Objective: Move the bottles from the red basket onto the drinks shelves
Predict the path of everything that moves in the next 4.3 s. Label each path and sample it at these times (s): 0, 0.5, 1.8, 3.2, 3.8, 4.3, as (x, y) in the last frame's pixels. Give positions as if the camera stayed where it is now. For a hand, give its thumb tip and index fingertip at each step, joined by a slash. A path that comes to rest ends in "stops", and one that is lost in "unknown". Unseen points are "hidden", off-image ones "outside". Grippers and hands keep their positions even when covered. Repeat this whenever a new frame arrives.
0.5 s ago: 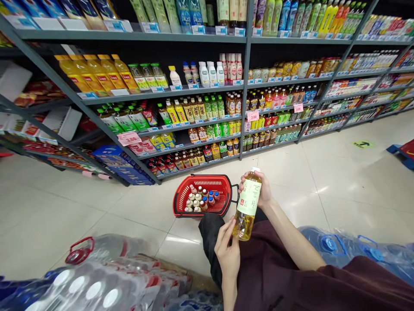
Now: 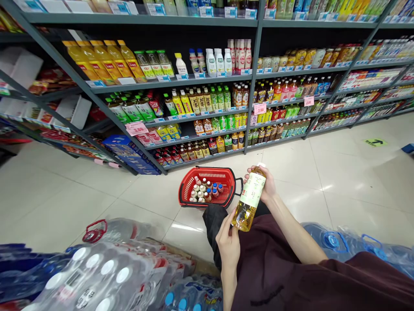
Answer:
amber tea bottle with pale green label: (250, 198) (252, 200) (255, 200) (252, 209) stops
left hand: (234, 223)/(235, 211) (238, 223)/(238, 211) (239, 227)/(249, 214) (243, 242)/(254, 230) (255, 241)/(271, 252) unknown
right hand: (258, 167)/(254, 169) (259, 168)/(257, 169) (258, 176)/(253, 178) (269, 171)/(261, 170) (259, 170)/(256, 168) (260, 170)/(257, 168)

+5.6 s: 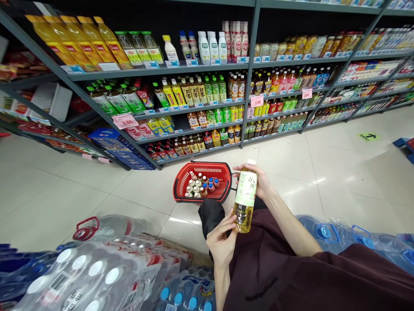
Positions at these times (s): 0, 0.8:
left hand: (237, 225)/(236, 226) (239, 224)/(231, 209)
right hand: (245, 166)/(242, 167) (255, 167)/(251, 168)

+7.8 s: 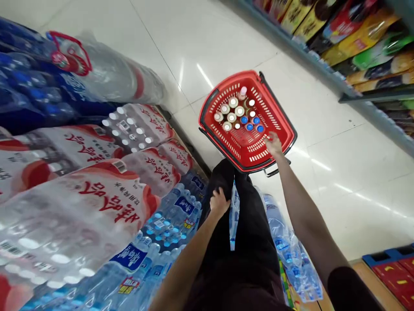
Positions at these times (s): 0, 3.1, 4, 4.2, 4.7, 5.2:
white yogurt drink bottle with blue cap: (259, 130) hidden outside outside outside outside

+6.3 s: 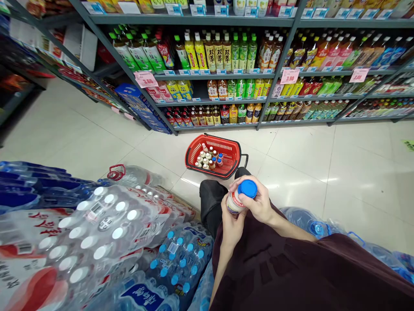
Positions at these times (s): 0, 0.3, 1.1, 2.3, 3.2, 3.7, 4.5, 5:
white yogurt drink bottle with blue cap: (239, 197) (240, 195) (254, 192) (253, 190) (249, 189) (247, 189) (256, 192) (255, 191)
left hand: (245, 207)/(231, 193) (245, 206)/(229, 194) (250, 217)/(243, 192) (257, 218)/(243, 195) (248, 209)/(243, 202) (241, 208)/(247, 208) unknown
right hand: (237, 197)/(237, 186) (238, 193)/(239, 182) (259, 167)/(251, 167) (264, 164)/(250, 165) (249, 172)/(245, 167) (249, 174)/(244, 174) (265, 173)/(254, 173) (263, 169)/(253, 172)

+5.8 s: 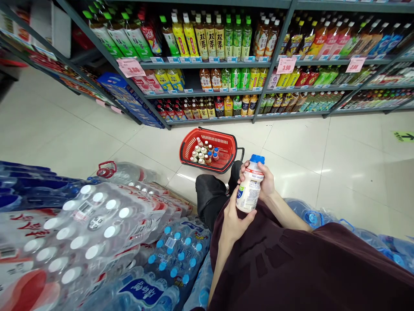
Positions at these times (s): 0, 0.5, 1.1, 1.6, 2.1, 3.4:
left hand: (253, 209)/(238, 186) (251, 207)/(238, 186) (244, 200)/(234, 184) (245, 200)/(234, 184) (245, 201)/(234, 184) (251, 198)/(239, 193)
right hand: (257, 162)/(248, 165) (255, 161)/(248, 164) (250, 161)/(246, 165) stops

